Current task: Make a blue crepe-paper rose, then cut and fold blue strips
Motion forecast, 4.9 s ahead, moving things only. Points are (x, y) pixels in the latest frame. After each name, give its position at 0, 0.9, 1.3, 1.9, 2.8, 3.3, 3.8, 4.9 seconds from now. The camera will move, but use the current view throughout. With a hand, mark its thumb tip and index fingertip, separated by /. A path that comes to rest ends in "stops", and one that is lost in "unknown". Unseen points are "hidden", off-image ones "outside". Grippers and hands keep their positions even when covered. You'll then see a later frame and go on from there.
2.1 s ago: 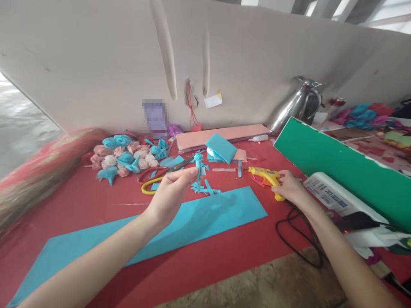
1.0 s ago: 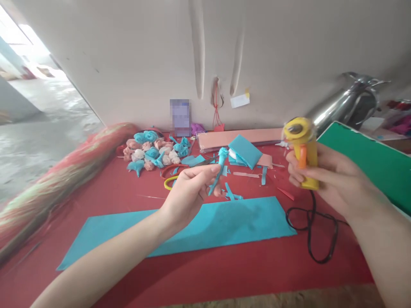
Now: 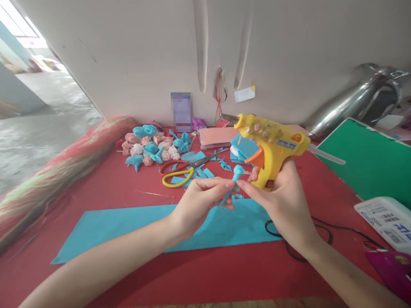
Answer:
blue crepe-paper rose with twisted stem: (234, 181) (235, 181) (224, 173) (223, 171) stops
yellow hot glue gun: (272, 143) (270, 146) (288, 135) (294, 145) (291, 150) (296, 151) (300, 150) (303, 151)
left hand: (235, 182)/(239, 192) (232, 183)/(236, 204) (222, 177)/(225, 189) (219, 174)/(219, 190) (219, 175)/(222, 188) (218, 174)/(221, 186) (218, 173)/(222, 181) (218, 171)/(223, 179)
right hand: (237, 180)/(264, 168) (233, 183)/(263, 171) (252, 166)/(272, 157) (274, 168)/(303, 163) (280, 162)/(306, 171) (288, 163)/(291, 160) (281, 165)/(290, 152) (279, 166)/(290, 155)

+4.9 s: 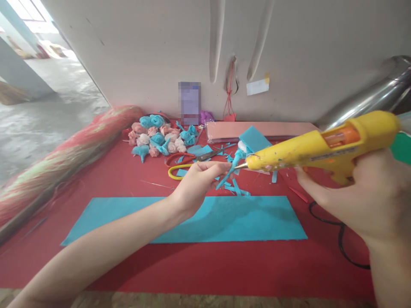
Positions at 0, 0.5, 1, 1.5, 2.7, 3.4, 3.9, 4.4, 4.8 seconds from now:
blue crepe-paper rose with twisted stem: (234, 164) (235, 165) (233, 165) (234, 164) (234, 163) (230, 155) (213, 139) (215, 135) (230, 149)
yellow hot glue gun: (331, 147) (325, 146) (337, 144) (335, 144) (345, 143) (314, 145) (291, 163) (292, 177) (300, 182)
left hand: (230, 165)/(235, 173) (230, 164)/(235, 173) (229, 166)/(232, 176) (230, 164)/(232, 174) (230, 163)/(232, 172) (225, 157)/(224, 173) (208, 141)/(213, 150) (207, 139)/(208, 157) (222, 154)/(220, 179)
right hand: (300, 162)/(315, 151) (299, 159)/(324, 164) (299, 157)/(332, 168) (301, 162)/(320, 156) (302, 161)/(321, 152) (287, 165)/(334, 165) (281, 175)/(286, 177) (277, 167)/(285, 163) (242, 165)/(239, 165)

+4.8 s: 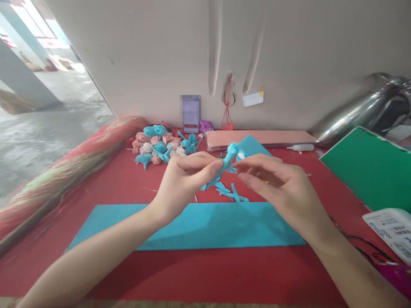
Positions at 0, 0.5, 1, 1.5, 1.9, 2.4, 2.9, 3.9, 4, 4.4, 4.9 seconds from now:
blue crepe-paper rose with twisted stem: (227, 159) (237, 171) (238, 171) (239, 172) (239, 173) (242, 174) (242, 175) (239, 168) (240, 169) (237, 167) (236, 170)
yellow hot glue gun: (292, 188) (309, 201) stops
left hand: (221, 163)/(219, 185) (231, 172)/(231, 193) (232, 174)/(230, 197) (233, 175)/(233, 196) (233, 176)/(235, 194) (232, 179)/(240, 192) (233, 179)/(238, 191) (232, 175)/(241, 179) (233, 175)/(241, 177) (233, 173)/(237, 174) (237, 168)/(240, 177)
right hand: (238, 173)/(235, 173) (237, 179)/(234, 179) (236, 184)/(236, 184) (238, 183)/(239, 187) (240, 182)/(240, 186) (239, 184)/(239, 189) (236, 185)/(236, 192) (249, 177)/(239, 192) (250, 176)/(239, 190) (251, 181)/(232, 178) (244, 176)/(234, 177)

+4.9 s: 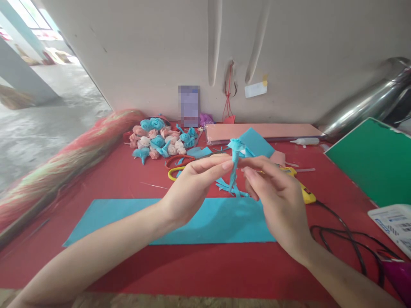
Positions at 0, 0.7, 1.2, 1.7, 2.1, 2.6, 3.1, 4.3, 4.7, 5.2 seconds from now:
blue crepe-paper rose with twisted stem: (235, 163) (240, 166) (241, 166) (238, 166) (236, 166) (236, 168) (236, 170) (240, 172) (247, 172) (246, 176)
left hand: (235, 161)/(240, 170) (236, 166)/(242, 186) (242, 171)/(249, 183) (243, 173)/(242, 188) (242, 173)/(237, 182) (243, 175)/(235, 181) (244, 178)/(248, 178) (242, 184)/(245, 180) (245, 182)/(245, 176) (243, 182)/(243, 187)
right hand: (243, 169)/(233, 170) (233, 178)/(232, 190) (231, 180)/(231, 189) (230, 181)/(228, 186) (227, 184)/(221, 189) (230, 182)/(227, 193) (229, 183)/(224, 192) (231, 188)/(225, 194) (231, 188)/(230, 193) (228, 192)/(227, 200)

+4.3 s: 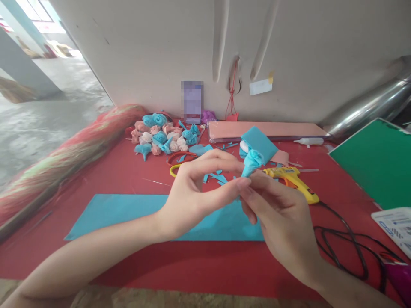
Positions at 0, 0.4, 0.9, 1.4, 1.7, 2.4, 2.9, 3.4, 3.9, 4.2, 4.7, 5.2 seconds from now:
blue crepe-paper rose with twisted stem: (249, 169) (255, 169) (254, 173) (255, 178) (255, 178) (253, 179) (254, 178) (255, 178) stops
left hand: (250, 181)/(254, 178) (254, 180)/(254, 174) (251, 180)/(252, 185) (238, 164)/(238, 177) (238, 163)/(239, 175) (250, 179)/(251, 189) (248, 174)/(251, 182) (247, 177)/(249, 181) (253, 184)/(247, 182) (254, 184)/(249, 187) (240, 166)/(243, 176) (231, 160)/(234, 179)
right hand: (238, 186)/(232, 192) (238, 186)/(237, 191) (234, 189)/(233, 198) (238, 187)/(240, 203) (238, 187)/(245, 208) (235, 191)/(235, 207) (237, 189)/(241, 206) (241, 188)/(244, 204) (240, 189)/(239, 202) (240, 192)/(238, 202) (241, 188)/(239, 200) (245, 186)/(234, 195)

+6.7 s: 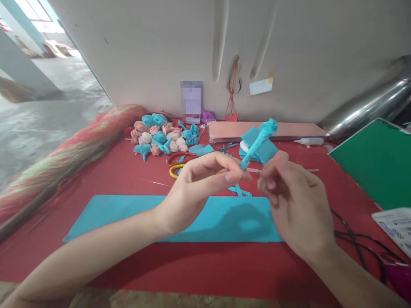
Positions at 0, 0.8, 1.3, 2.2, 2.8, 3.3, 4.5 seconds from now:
blue crepe-paper rose with twisted stem: (258, 142) (286, 161) (282, 173) (273, 177) (268, 177) (274, 177) (263, 166)
left hand: (246, 174)/(244, 183) (251, 181)/(250, 187) (255, 190)/(255, 191) (250, 178)/(250, 190) (227, 156)/(231, 169) (221, 154)/(224, 174) (242, 172)/(238, 180)
right hand: (272, 155)/(265, 179) (276, 161)/(274, 164) (262, 176)/(273, 185) (257, 182)/(259, 184) (261, 178)/(261, 177) (261, 176)/(265, 179) (262, 166)/(261, 165)

